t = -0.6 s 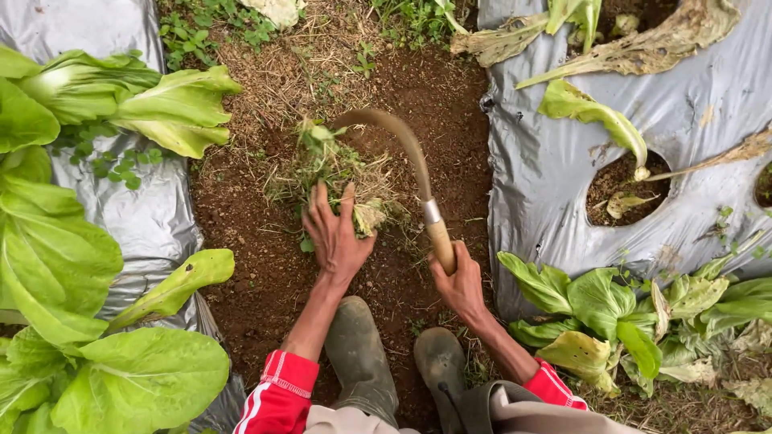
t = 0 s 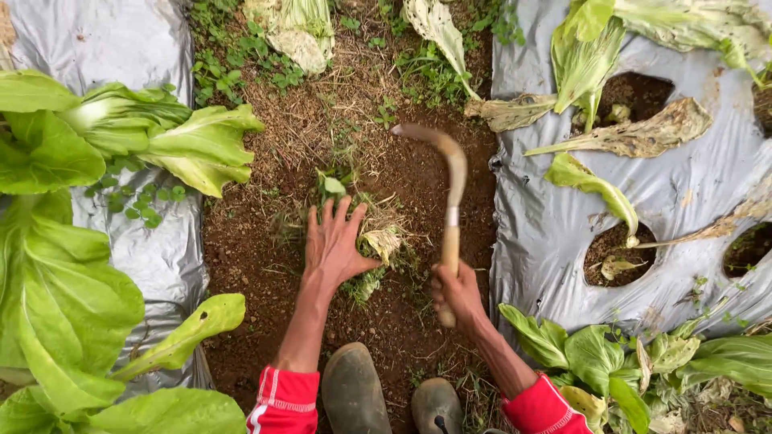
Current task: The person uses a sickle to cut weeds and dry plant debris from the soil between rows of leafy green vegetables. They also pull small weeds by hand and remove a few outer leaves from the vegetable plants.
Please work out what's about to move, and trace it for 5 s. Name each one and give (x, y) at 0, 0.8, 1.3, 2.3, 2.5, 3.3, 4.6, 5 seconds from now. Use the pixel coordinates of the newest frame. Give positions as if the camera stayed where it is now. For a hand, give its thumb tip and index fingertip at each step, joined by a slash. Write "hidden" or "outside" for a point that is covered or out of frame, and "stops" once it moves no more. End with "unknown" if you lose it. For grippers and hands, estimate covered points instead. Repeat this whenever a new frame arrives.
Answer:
sickle with wooden handle: (454, 203) (427, 201) (438, 181) (417, 207) (442, 182) (409, 218) (415, 226) (433, 196)
left hand: (379, 268)/(362, 205) (379, 224)/(345, 198) (375, 220)/(345, 200) (386, 229)/(351, 204) (378, 228)/(349, 206) (366, 232)/(341, 213) stops
right hand: (436, 269)/(436, 274) (418, 268)/(419, 271) (427, 246)/(430, 249) (424, 274)/(424, 275) (430, 256)/(430, 255) (424, 285)/(425, 284) (436, 289)/(438, 289) (444, 243)/(435, 259)

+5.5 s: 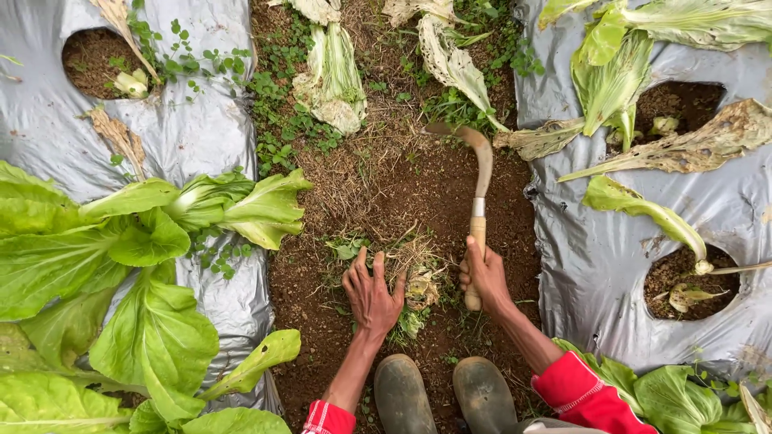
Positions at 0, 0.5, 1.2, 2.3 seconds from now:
sickle with wooden handle: (480, 197) (505, 204) (502, 199) (464, 197)

